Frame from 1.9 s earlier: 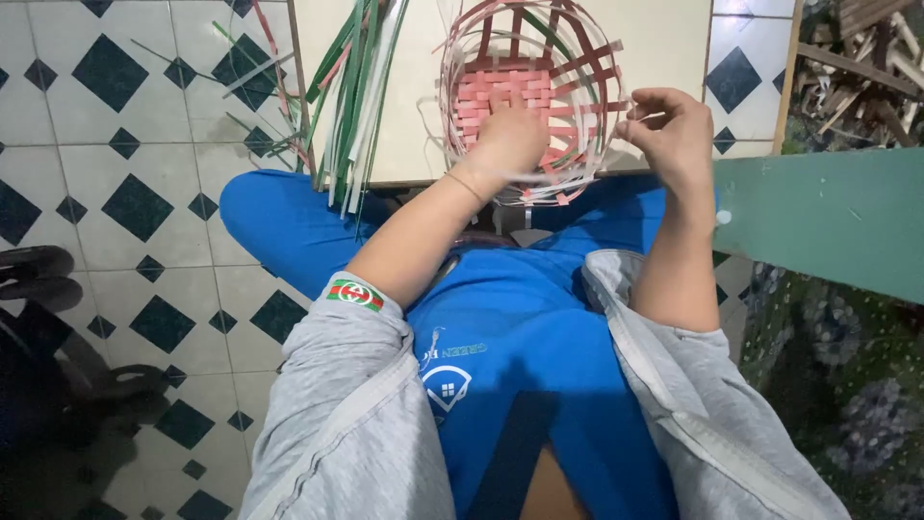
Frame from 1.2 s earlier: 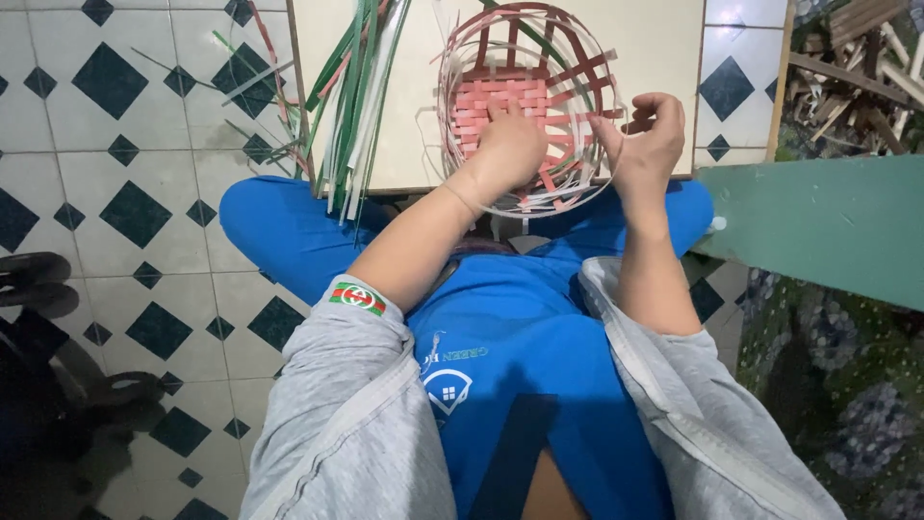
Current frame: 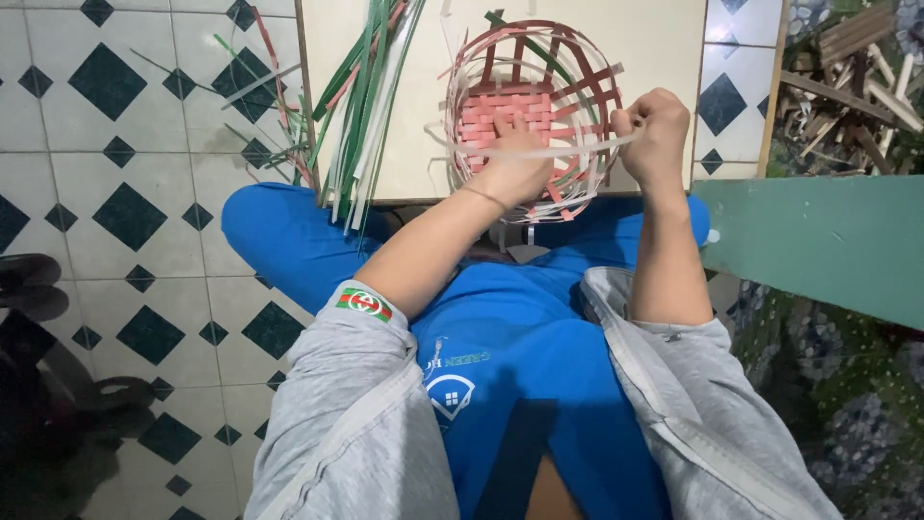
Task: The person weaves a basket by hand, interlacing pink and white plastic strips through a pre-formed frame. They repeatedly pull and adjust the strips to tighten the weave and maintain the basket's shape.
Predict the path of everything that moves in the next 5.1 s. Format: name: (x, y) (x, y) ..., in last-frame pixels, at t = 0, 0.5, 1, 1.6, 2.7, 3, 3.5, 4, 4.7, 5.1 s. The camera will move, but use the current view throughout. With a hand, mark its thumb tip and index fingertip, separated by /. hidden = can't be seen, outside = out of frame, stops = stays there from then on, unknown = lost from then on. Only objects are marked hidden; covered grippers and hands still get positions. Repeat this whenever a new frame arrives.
pink and white woven basket: (528, 118) (533, 108) (533, 110) (538, 115) (533, 116) (533, 118) (535, 118) (540, 124) (537, 126) (534, 140)
white plastic strip: (546, 152) (552, 140) (586, 202) (578, 210) (560, 210) (560, 210) (560, 210) (562, 176) (569, 92) (552, 65)
left hand: (539, 177)/(533, 163) (540, 165)/(542, 141) (544, 152)/(533, 150) (537, 172)/(538, 171) (536, 176)/(515, 150) (534, 169)/(513, 155) (531, 173)/(519, 150) (525, 178)/(525, 175) (521, 192)/(514, 182) (552, 199)/(572, 176)
right hand: (624, 115)/(636, 131) (624, 100)/(636, 114) (640, 154)/(657, 126) (633, 168)/(637, 145) (638, 156)/(638, 142) (637, 151)/(641, 140) (648, 146)/(648, 137) (615, 91)/(608, 66) (593, 89)/(578, 75) (594, 59)/(605, 57)

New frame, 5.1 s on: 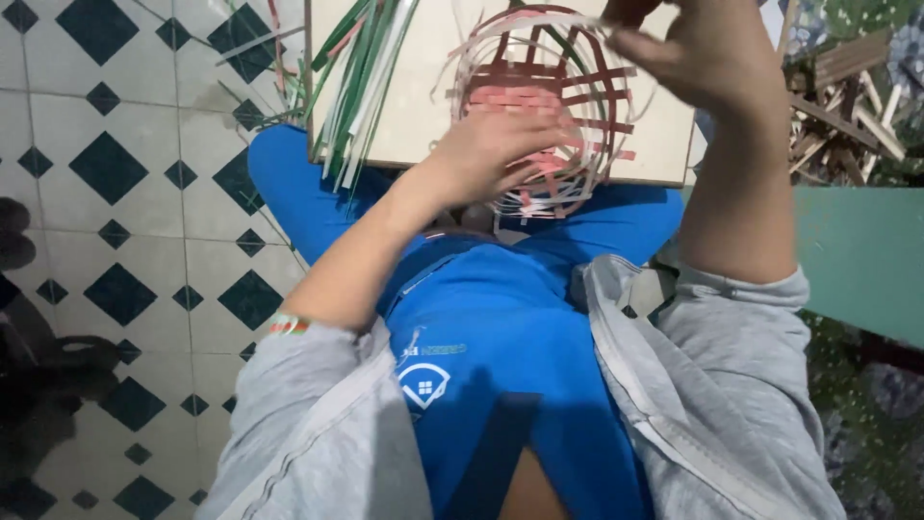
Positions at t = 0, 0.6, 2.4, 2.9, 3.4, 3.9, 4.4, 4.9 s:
pink and white woven basket: (539, 108) (552, 103) (534, 81) (558, 80) (557, 84) (548, 85) (546, 81) (559, 78)
white plastic strip: (566, 19) hidden hidden (670, 104) (698, 36) (697, 38) (702, 32) (709, 28)
left hand: (551, 168)/(574, 145) (504, 185)/(505, 154) (517, 171)/(514, 174) (443, 91)/(443, 77) (483, 80)/(470, 30) (479, 71)/(464, 38) (476, 69)/(456, 35) (574, 138)/(582, 98)
right hand: (608, 21)/(618, 20) (626, 154)/(643, 122) unknown

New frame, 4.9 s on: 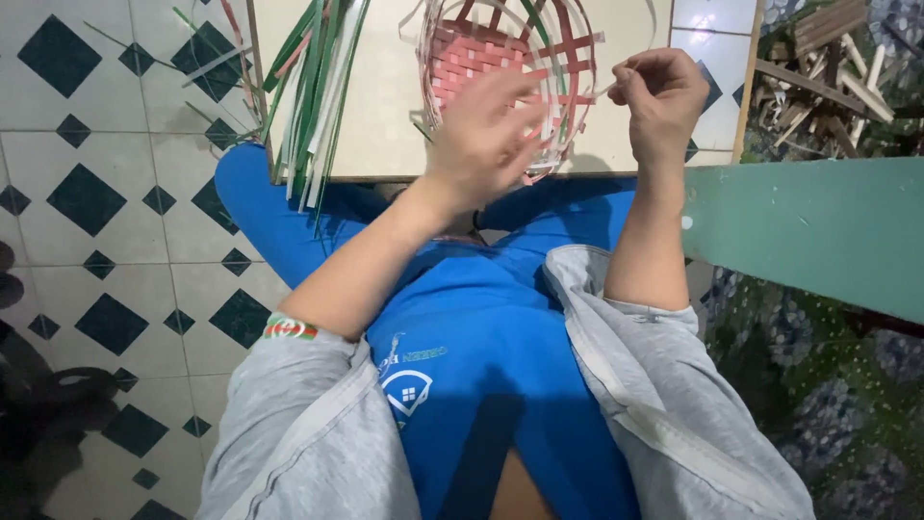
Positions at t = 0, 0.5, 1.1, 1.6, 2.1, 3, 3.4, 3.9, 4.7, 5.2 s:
white plastic strip: (651, 14) (624, 10) (519, 14) outside outside outside outside outside (548, 1) (520, 17)
left hand: (528, 137)/(530, 96) (535, 184)/(490, 164) (532, 186)/(492, 154) (534, 181)/(485, 159) (532, 183)/(489, 156) (529, 183)/(481, 161) (531, 183)/(483, 158) (530, 184)/(479, 165) (532, 180)/(496, 141) (531, 182)/(485, 154)
right hand: (624, 63)/(630, 66) (622, 64)/(625, 64) (598, 60)/(603, 59) (611, 35)/(609, 33) (602, 38)/(603, 24) (610, 37)/(604, 33) (605, 42)/(598, 29) (603, 17)/(591, 18) (596, 82)/(595, 83) (606, 90)/(605, 82)

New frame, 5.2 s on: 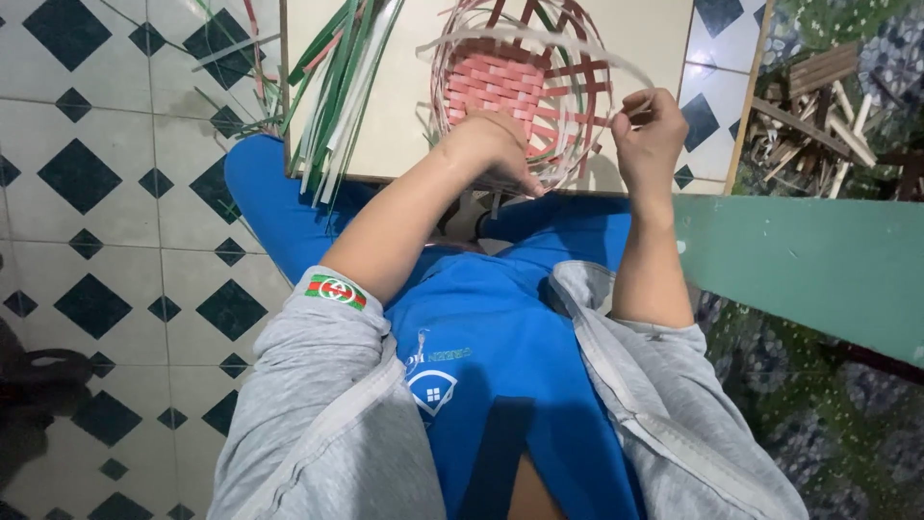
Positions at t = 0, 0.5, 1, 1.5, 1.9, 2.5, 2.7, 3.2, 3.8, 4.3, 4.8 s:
white plastic strip: (549, 38) (552, 40) (551, 67) (545, 73) (585, 151) (584, 140) (557, 101) (537, 124) (555, 72) stops
left hand: (547, 197)/(502, 166) (527, 219)/(525, 156) (521, 172)/(529, 175) (525, 157)/(513, 159) (576, 210)/(615, 137) (548, 178)/(579, 130) (545, 182)/(576, 130) (543, 193)/(564, 147) (537, 181)/(576, 121) (538, 178)/(574, 125) (546, 193)/(555, 168)
right hand: (625, 115)/(626, 107) (628, 113)/(627, 109) (630, 97)/(634, 96) (640, 73)/(639, 78) (635, 77)/(632, 78) (670, 72)/(666, 72) (650, 117)/(655, 121) (605, 142)/(608, 146) (650, 90)/(650, 91) (642, 89)/(640, 77) (593, 138)/(603, 133)

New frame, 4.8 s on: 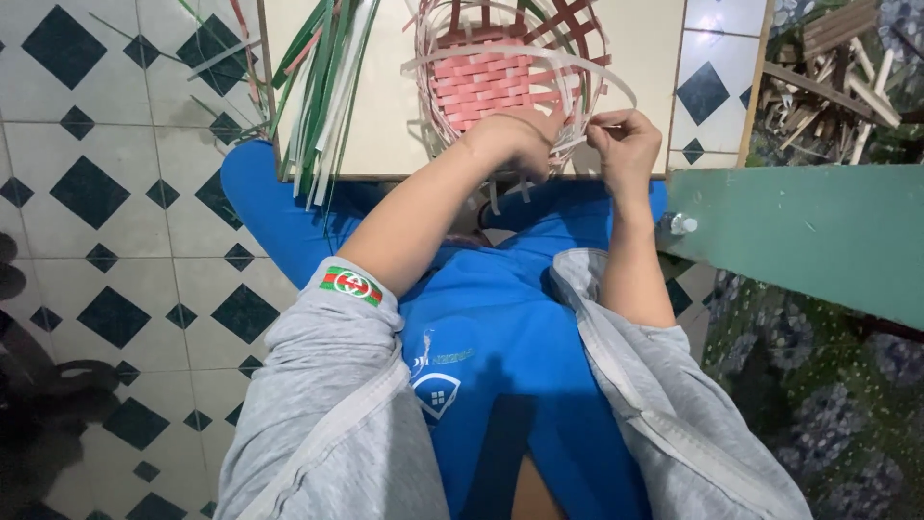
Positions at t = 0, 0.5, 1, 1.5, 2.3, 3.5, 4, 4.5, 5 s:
white plastic strip: (537, 52) (539, 42) (545, 184) (623, 54) (571, 20) (558, 21) (540, 79) (533, 127) (548, 144)
left hand: (539, 184)/(548, 157) (539, 185)/(546, 152) (537, 184)/(556, 133) (540, 183)/(549, 140) (577, 160)/(552, 132) (572, 168)/(559, 137) (575, 167)/(558, 135) (569, 168)/(555, 143) (558, 168)/(549, 148)
right hand: (587, 123)/(597, 117) (580, 129)/(596, 123) (586, 127)/(603, 129) (592, 141)/(597, 131) (583, 132)/(593, 128) (586, 143)/(590, 129) (601, 136)/(599, 132) (597, 147)/(602, 141) (624, 145)/(628, 146)

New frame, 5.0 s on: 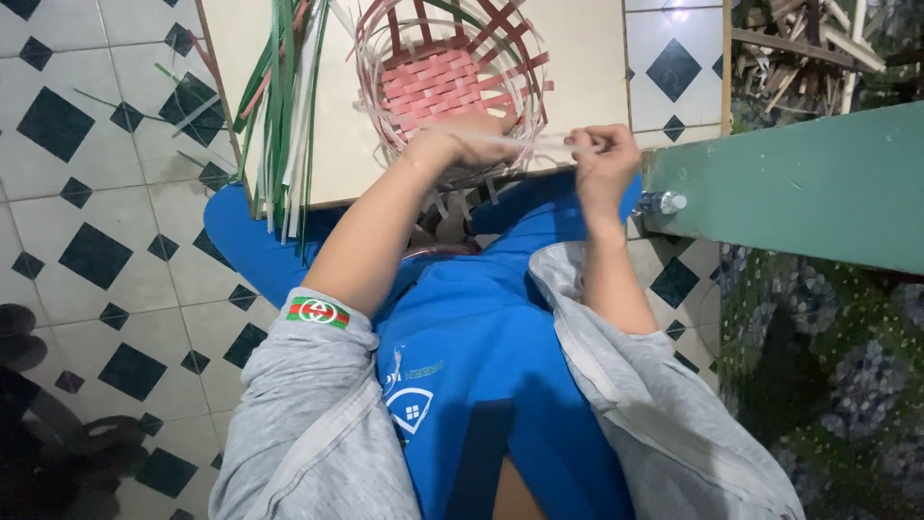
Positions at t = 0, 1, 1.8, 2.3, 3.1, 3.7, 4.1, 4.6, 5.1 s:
white plastic strip: (505, 142) (487, 128) (489, 115) (463, 56) (530, 109) (465, 28) (498, 138) (488, 45) (486, 32)
left hand: (517, 163)/(508, 146) (517, 160)/(509, 147) (526, 154)/(519, 125) (522, 153)/(511, 137) (520, 148)/(526, 98) (520, 157)/(525, 87) (523, 155)/(549, 112) (518, 161)/(515, 114) (526, 157)/(512, 116)
right hand: (579, 131)/(583, 132) (558, 131)/(575, 131) (557, 84)/(566, 84) (556, 76)/(559, 88) (550, 95)/(542, 101) (539, 88)/(538, 98) (529, 118)/(533, 110) (552, 99)/(556, 95) (548, 98)/(555, 95)

